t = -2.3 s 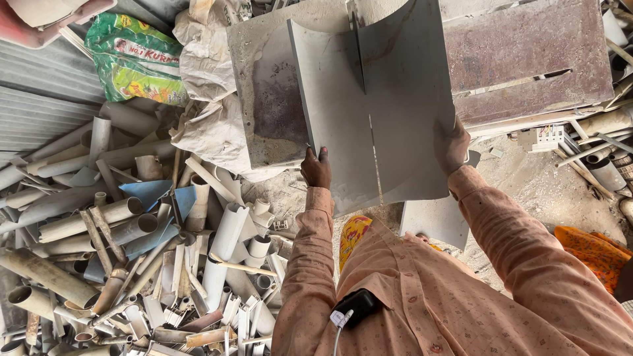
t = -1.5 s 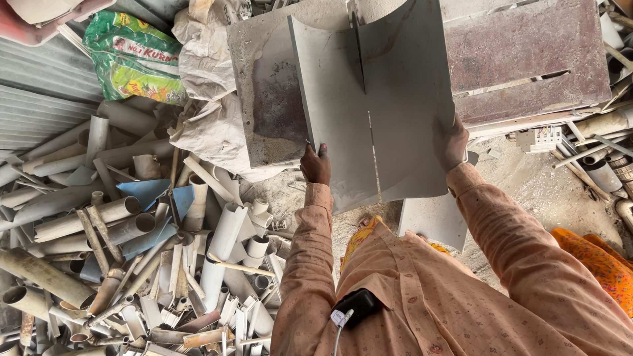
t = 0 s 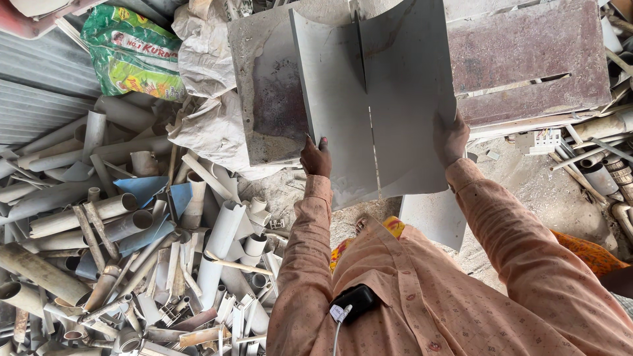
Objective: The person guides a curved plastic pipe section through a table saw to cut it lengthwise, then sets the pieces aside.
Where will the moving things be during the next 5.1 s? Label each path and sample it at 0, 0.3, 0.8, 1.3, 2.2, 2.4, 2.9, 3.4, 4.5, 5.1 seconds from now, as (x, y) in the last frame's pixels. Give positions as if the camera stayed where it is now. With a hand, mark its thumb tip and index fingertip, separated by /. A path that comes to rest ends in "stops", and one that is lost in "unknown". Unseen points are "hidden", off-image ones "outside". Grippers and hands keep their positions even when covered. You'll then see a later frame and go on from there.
left hand: (323, 138)/(313, 139) (324, 137)/(313, 137) (323, 135)/(316, 138) (323, 134)/(314, 135) (324, 130)/(314, 130) (331, 154)/(321, 141) (329, 172)/(315, 156) (327, 167)/(316, 156) (324, 165)/(312, 152) (324, 163)/(311, 151)
right hand: (437, 112)/(443, 110) (437, 112)/(443, 110) (438, 111)/(442, 111) (437, 110)/(442, 115) (435, 107)/(440, 109) (425, 139)/(431, 122) (429, 149)/(432, 142) stops

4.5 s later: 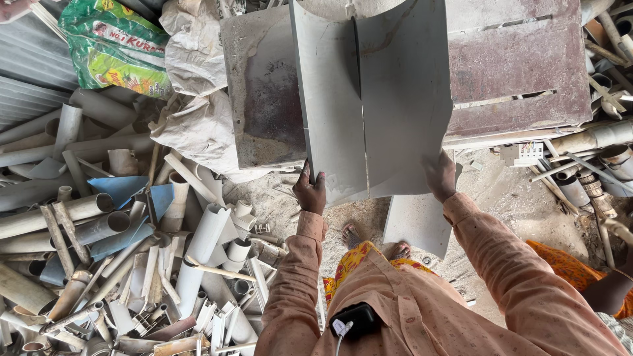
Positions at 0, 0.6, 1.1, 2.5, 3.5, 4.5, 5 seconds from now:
curved grey plastic pipe section: (363, 101) (363, 101) (363, 100) (325, 103) (306, 89) (303, 106) (296, 88)
wide jagged grey pipe piece: hidden hidden hidden (417, 91) (513, 34) (500, 58) (459, 149)
left hand: (322, 173)/(309, 160) (321, 172)/(308, 159) (319, 170)/(307, 157) (316, 166)/(304, 155) (310, 166)/(317, 163) (308, 177)/(315, 173) (297, 165)/(307, 167)
right hand: (425, 156)/(427, 154) (424, 157)/(428, 154) (425, 155)/(428, 150) (439, 151)/(441, 146) (494, 104)/(509, 93) (498, 139)/(493, 139) (469, 234)/(460, 227)

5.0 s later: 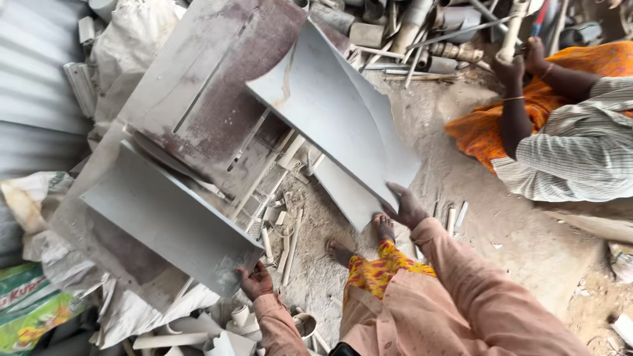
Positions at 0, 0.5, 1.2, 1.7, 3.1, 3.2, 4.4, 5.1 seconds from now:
curved grey plastic pipe section: (173, 216) (175, 203) (175, 210) (176, 216) (269, 260) (271, 244) (261, 151) (264, 128)
wide jagged grey pipe piece: (336, 117) (415, 196) (413, 199) (359, 162) stops
left hand: (233, 260)/(243, 251) (232, 252)/(239, 242) (239, 258)/(247, 249) (233, 256)/(239, 250) (266, 346)/(263, 339) (258, 330)/(246, 325) (234, 224)/(213, 223) (263, 212)/(253, 203)
right hand: (392, 175)/(385, 174) (474, 266)/(467, 265) (439, 232)/(441, 226) (477, 285)/(472, 279) (288, 225)/(290, 227) (293, 214)/(295, 220) (298, 137)/(297, 141) (301, 113)/(307, 109)

